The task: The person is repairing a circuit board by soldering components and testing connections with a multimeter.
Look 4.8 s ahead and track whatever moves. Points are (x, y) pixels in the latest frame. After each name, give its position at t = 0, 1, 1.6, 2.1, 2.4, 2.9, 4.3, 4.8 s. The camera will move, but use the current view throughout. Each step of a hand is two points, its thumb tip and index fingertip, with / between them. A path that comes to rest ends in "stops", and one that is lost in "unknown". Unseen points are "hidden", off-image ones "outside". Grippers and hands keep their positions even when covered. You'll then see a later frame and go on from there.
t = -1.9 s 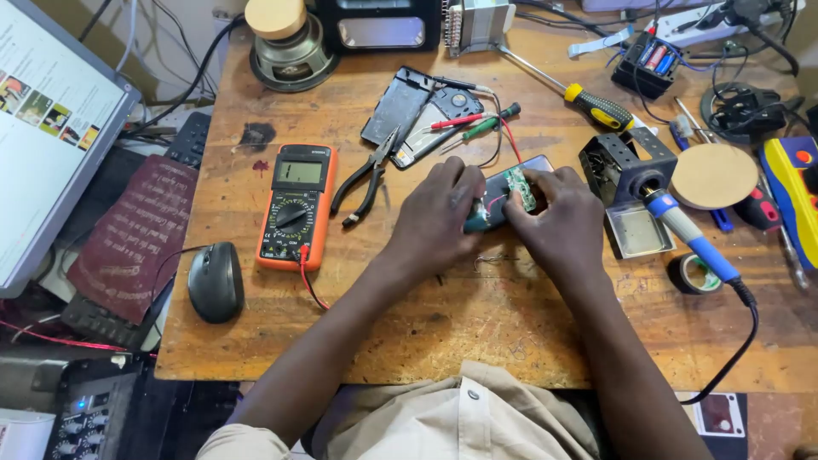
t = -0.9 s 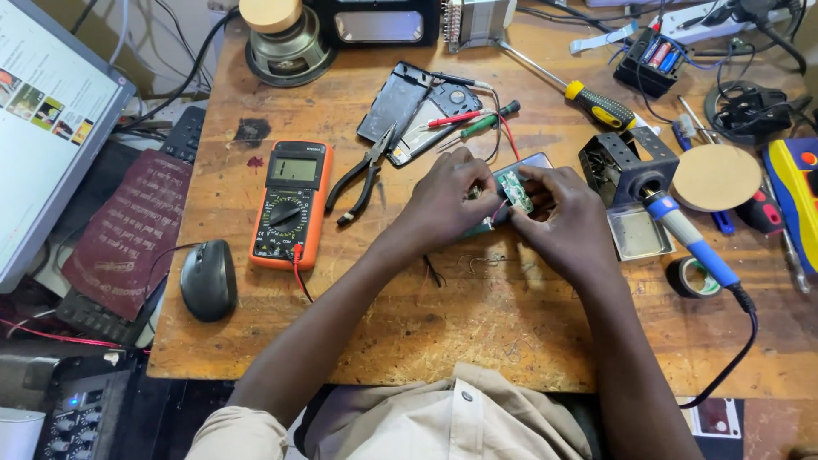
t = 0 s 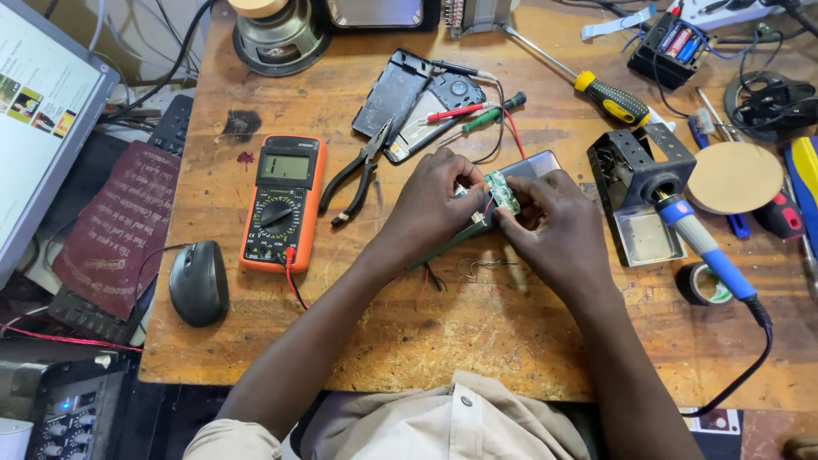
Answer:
blue and grey soldering iron: (695, 234) (695, 234) (695, 234) (695, 234) (702, 238) (730, 257) (563, 251) (540, 177)
right hand: (501, 210)/(513, 177) (500, 212)/(512, 182) (516, 223)/(531, 192) (685, 250)/(677, 248) (714, 237)/(711, 212) (749, 261)/(745, 243) (562, 264)/(579, 246) (502, 197)/(540, 163)

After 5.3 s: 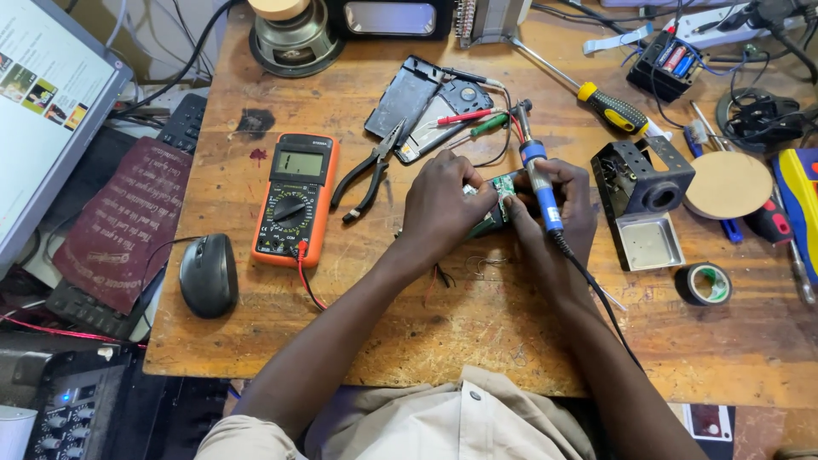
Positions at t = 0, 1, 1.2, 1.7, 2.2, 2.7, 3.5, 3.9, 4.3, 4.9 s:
blue and grey soldering iron: (539, 179) (557, 190) (569, 242) (559, 270) (553, 269) (561, 270) (554, 268) (569, 267) (562, 268) (589, 257)
right hand: (507, 193)/(540, 162) (533, 185)/(560, 173) (557, 227)/(566, 228) (555, 258)/(563, 261) (543, 260)/(553, 263) (552, 259)/(558, 261) (544, 253)/(548, 258) (561, 253)/(568, 255) (554, 255)/(561, 256) (584, 247)/(588, 244)

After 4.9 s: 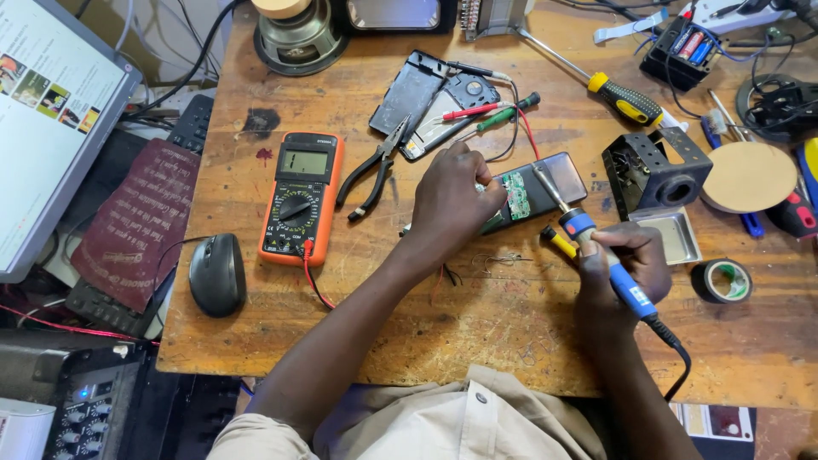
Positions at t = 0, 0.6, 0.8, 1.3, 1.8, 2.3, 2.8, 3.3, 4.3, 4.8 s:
blue and grey soldering iron: (601, 254) (581, 260) (584, 258) (597, 258) (575, 203) (563, 194) (564, 194) (561, 197) (576, 202) (605, 274)
long green wired module: hidden hidden hidden hidden hidden hidden (463, 242) (451, 240) (425, 237) (420, 238)
left hand: (496, 189)/(483, 192) (495, 192)/(485, 193) (493, 192)/(485, 193) (494, 192)/(486, 194) (495, 190)/(484, 191) (494, 187)/(487, 192) (485, 177)/(486, 188) (509, 211)/(504, 205) (505, 211)/(497, 214) (506, 208)/(497, 210)
right hand: (596, 244)/(600, 241) (574, 244)/(582, 248) (578, 242)/(583, 247) (596, 241)/(604, 246) (544, 213)/(577, 192) (539, 203)/(567, 176) (532, 207)/(563, 179) (528, 212)/(563, 175) (548, 208)/(581, 185) (589, 261)/(603, 262)

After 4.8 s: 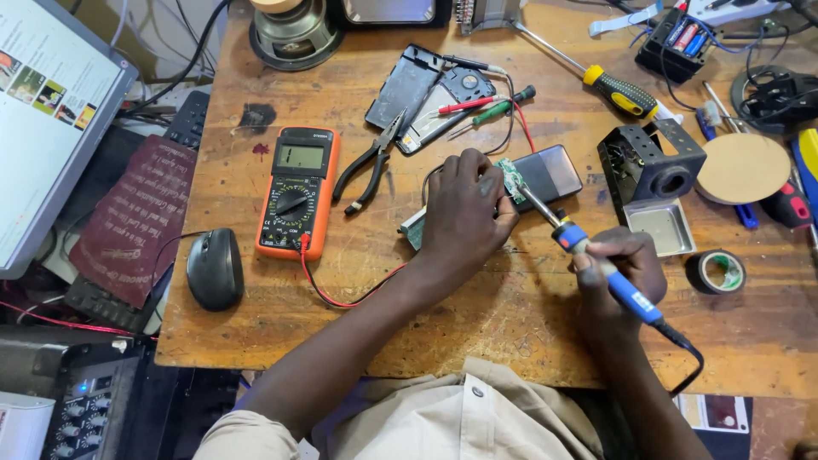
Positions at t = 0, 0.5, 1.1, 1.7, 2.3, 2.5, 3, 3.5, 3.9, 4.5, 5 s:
blue and grey soldering iron: (597, 263) (603, 274) (630, 272) (605, 273) (597, 270) (597, 271) (608, 272) (615, 267) (615, 267) (602, 271) (601, 271)
right hand: (581, 250)/(596, 252) (585, 256)/(601, 259) (616, 263)/(627, 261) (588, 254)/(602, 262) (584, 254)/(593, 262) (582, 255)/(592, 263) (592, 257)/(603, 263) (602, 250)/(610, 256) (601, 251)/(610, 255) (588, 254)/(598, 258) (586, 255)/(597, 261)

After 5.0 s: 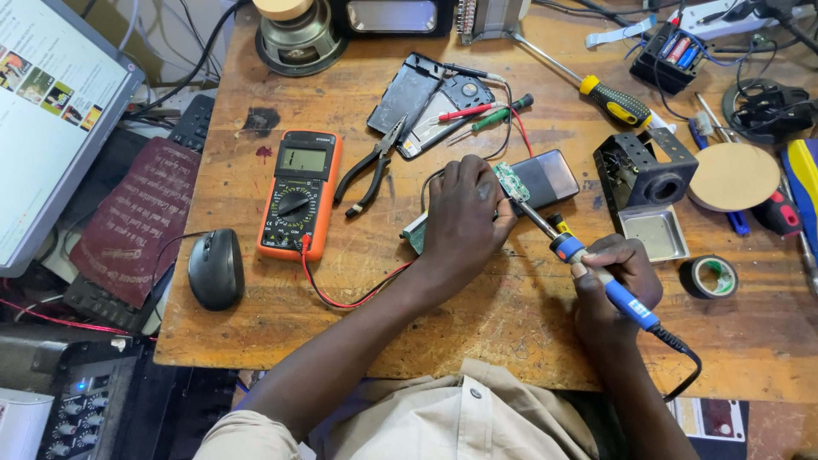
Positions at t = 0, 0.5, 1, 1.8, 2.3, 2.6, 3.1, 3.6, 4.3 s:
blue and grey soldering iron: (596, 272) (611, 274) (704, 297) (701, 232) (700, 249) stops
small green circuit board: (511, 183) (513, 184) (511, 184) (515, 184) (513, 186) (512, 217) (514, 199) (510, 202) (517, 191)
black needle-nose pliers: (372, 162) (372, 162) (372, 162) (372, 162) (372, 162) (372, 162) (364, 171) (488, 105) (545, 231)
long green wired module: (417, 233) (416, 234) (415, 231) (418, 233) (415, 233) (411, 250) (417, 242) (406, 239) (409, 237)
left hand: (500, 197)/(490, 209) (499, 198)/(491, 204) (500, 198)/(491, 190) (504, 198)/(493, 194) (500, 199)/(493, 203) (498, 218)/(485, 223) (493, 217)/(484, 213) (504, 211)/(492, 203) (511, 205)/(495, 191)
right hand: (581, 258)/(593, 263) (593, 260)/(609, 266) (698, 285)/(712, 290) (684, 224)/(705, 224) (584, 208)/(580, 195) (419, 164)/(438, 180) (362, 168)/(384, 185) (462, 114)/(460, 114) (551, 252)/(538, 200)

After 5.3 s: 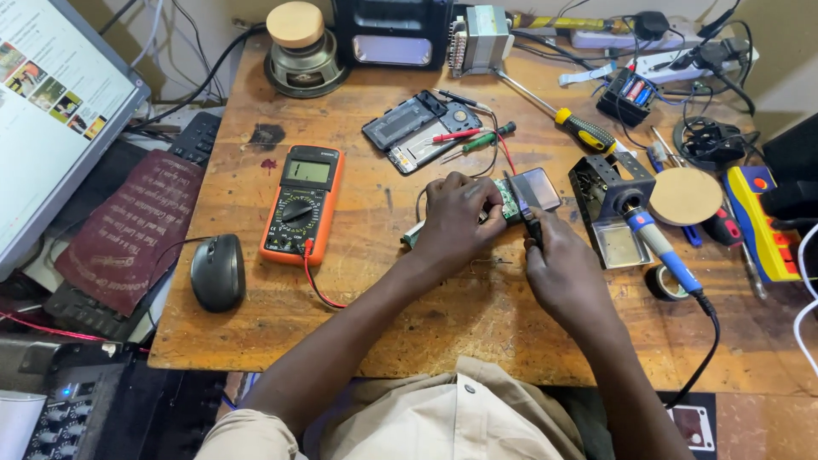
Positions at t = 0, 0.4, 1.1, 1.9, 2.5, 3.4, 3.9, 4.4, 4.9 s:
black needle-nose pliers: (530, 224) (521, 219) (520, 216) (519, 215) (518, 215) (518, 216) (519, 215) (517, 219) (560, 198)
right hand: (535, 245)/(528, 211) (530, 256)/(538, 204) (526, 249)/(532, 216) (526, 253)/(531, 217) (524, 250)/(530, 226) (519, 239)/(532, 226) (514, 231)/(529, 224) (504, 230)/(526, 227) (542, 206)/(548, 205)

